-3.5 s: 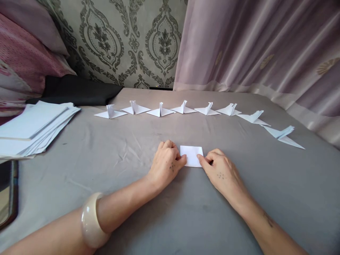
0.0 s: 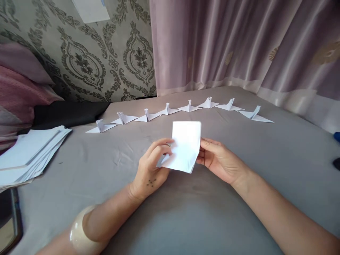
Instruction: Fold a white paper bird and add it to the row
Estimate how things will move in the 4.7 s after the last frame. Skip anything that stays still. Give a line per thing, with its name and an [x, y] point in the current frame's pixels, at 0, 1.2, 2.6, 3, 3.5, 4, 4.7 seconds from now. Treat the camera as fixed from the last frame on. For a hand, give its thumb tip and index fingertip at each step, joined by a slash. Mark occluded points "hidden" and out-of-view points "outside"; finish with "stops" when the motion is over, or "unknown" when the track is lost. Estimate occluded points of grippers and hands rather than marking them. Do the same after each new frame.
white folded paper sheet: [184, 147] [181, 148] [179, 155] [175, 139] [168, 144] [169, 143] [167, 141]
left hand: [168, 158]/[173, 157] [177, 155]/[186, 146] [179, 151]/[177, 154] [159, 136]/[156, 140] [148, 143]/[151, 134] [176, 162]/[172, 149] [173, 159]/[175, 159]
right hand: [196, 140]/[190, 143] [185, 152]/[186, 143] [180, 156]/[184, 150] [195, 141]/[195, 136] [190, 149]/[182, 147] [196, 152]/[185, 136] [190, 151]/[186, 155]

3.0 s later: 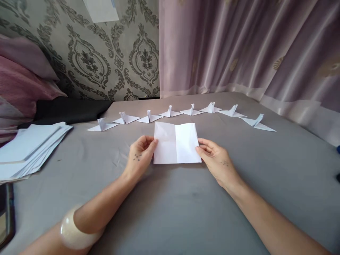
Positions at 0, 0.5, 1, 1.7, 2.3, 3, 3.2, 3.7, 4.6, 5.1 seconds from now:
white folded paper sheet: [177, 143] [170, 147] [170, 146] [169, 144] [168, 146] [168, 143] stops
left hand: [161, 139]/[158, 143] [150, 146]/[153, 136] [177, 166]/[173, 152] [174, 163]/[175, 163] [177, 160]/[174, 167] [178, 154]/[172, 161] stops
right hand: [197, 146]/[197, 141] [192, 154]/[184, 152] [197, 158]/[186, 140] [191, 156]/[186, 159] [190, 160]/[188, 165] [189, 158]/[190, 163] [189, 158]/[190, 164] [197, 157]/[195, 160] [193, 159]/[192, 165] [195, 158]/[197, 159]

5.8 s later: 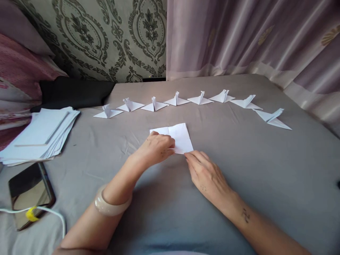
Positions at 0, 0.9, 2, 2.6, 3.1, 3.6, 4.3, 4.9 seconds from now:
white folded paper sheet: [176, 137] [172, 139] [172, 139] [173, 139] [174, 139] [179, 145] [174, 141] [169, 138]
left hand: [173, 151]/[171, 152] [160, 146]/[157, 148] [162, 143]/[158, 150] [166, 144]/[162, 150] [165, 145]/[163, 152] [167, 144]/[163, 150] [140, 153]/[149, 151] [153, 152]/[156, 153]
right hand: [193, 161]/[184, 159] [183, 164]/[182, 154] [169, 165]/[175, 150] [168, 166]/[171, 150] [178, 165]/[182, 155] [192, 162]/[196, 145] [178, 158]/[173, 158] [171, 149]/[174, 157]

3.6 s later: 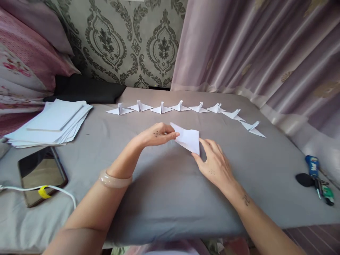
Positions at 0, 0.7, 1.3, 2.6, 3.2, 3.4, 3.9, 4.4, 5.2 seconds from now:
white folded paper sheet: [186, 138] [181, 137] [176, 134] [176, 134] [175, 134] [175, 134] [176, 134] [180, 136] [180, 135]
left hand: [179, 135]/[173, 141] [151, 145]/[159, 144] [162, 145]/[164, 147] [162, 146]/[167, 150] [158, 155]/[165, 144] [157, 154]/[164, 143] [160, 145]/[169, 144] [168, 150]/[174, 148] [168, 152]/[177, 147]
right hand: [195, 153]/[198, 140] [184, 151]/[178, 151] [178, 143]/[179, 150] [179, 146]/[185, 149] [179, 145]/[186, 147] [179, 145]/[186, 147] [179, 146]/[184, 149] [187, 148]/[186, 145] [193, 135]/[192, 128]

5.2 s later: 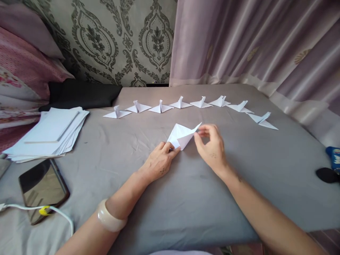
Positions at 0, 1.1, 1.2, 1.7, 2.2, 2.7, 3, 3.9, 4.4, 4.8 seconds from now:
left hand: [170, 155]/[180, 149] [168, 151]/[168, 147] [170, 149]/[167, 148] [170, 145]/[167, 149] [168, 145]/[166, 149] [165, 146]/[164, 149] [165, 146]/[164, 149] [158, 141]/[161, 140] [170, 153]/[176, 150] [172, 156]/[179, 150]
right hand: [196, 135]/[195, 128] [193, 157]/[180, 150] [193, 156]/[180, 150] [194, 157]/[181, 148] [188, 159]/[178, 149] [179, 158]/[176, 151] [170, 158]/[174, 152] [158, 158]/[164, 145] [193, 153]/[187, 152] [194, 152]/[188, 153]

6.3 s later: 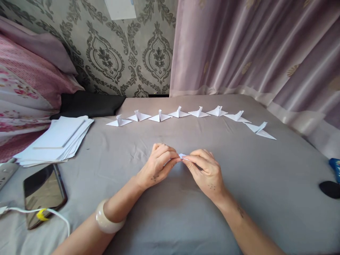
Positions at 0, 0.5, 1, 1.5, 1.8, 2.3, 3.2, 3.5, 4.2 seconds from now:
white folded paper sheet: [182, 157] [175, 150] [171, 149] [171, 150] [170, 149] [168, 149] [173, 142] [174, 141] [172, 144]
left hand: [178, 160]/[180, 159] [170, 153]/[169, 150] [172, 157]/[173, 158] [172, 158]/[174, 159] [173, 158]/[174, 160] [174, 160]/[175, 161] [176, 157]/[180, 151] [178, 153]/[183, 148] [161, 159]/[168, 158]
right hand: [186, 159]/[182, 160] [189, 155]/[183, 151] [188, 161]/[181, 155] [187, 161]/[181, 156] [185, 162]/[178, 159] [182, 163]/[176, 165] [188, 134]/[186, 131] [187, 158]/[181, 157] [188, 161]/[183, 159]

